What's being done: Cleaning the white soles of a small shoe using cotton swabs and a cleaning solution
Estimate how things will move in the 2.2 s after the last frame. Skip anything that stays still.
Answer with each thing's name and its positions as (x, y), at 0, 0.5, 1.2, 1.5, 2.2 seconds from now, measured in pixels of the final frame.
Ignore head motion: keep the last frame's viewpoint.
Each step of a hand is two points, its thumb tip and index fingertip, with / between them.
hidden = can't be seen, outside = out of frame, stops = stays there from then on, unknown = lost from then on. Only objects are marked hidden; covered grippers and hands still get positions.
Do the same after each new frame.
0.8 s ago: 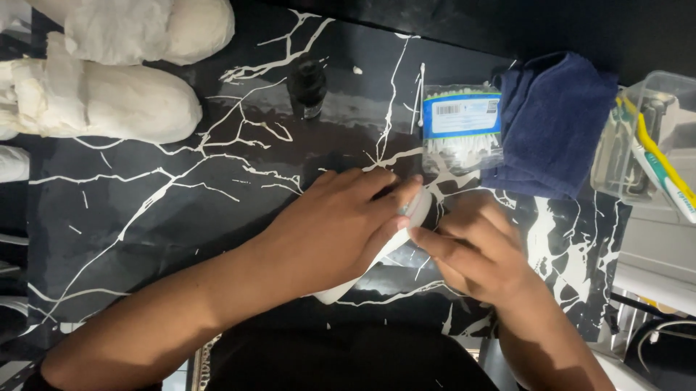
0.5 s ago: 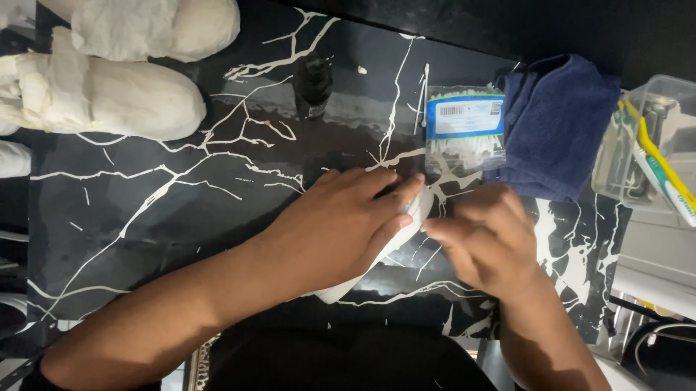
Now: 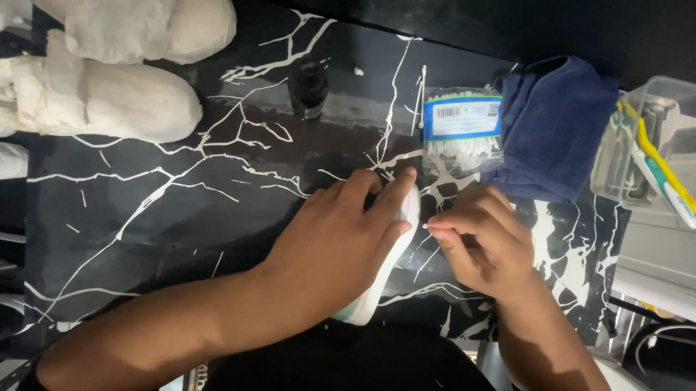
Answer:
small shoe with white sole: (375, 250) (372, 248) (371, 248) (368, 241) (337, 239)
cotton swab: (430, 226) (416, 230) (434, 210) (441, 202) (435, 214)
left hand: (402, 225)/(408, 173) (401, 226)/(410, 180) (400, 223)/(409, 180) (399, 231)/(405, 186) (412, 280)/(375, 214)
right hand: (434, 228)/(434, 224) (420, 237)/(421, 230) (407, 245)/(409, 245) (440, 206)/(440, 204) (427, 218)/(422, 219)

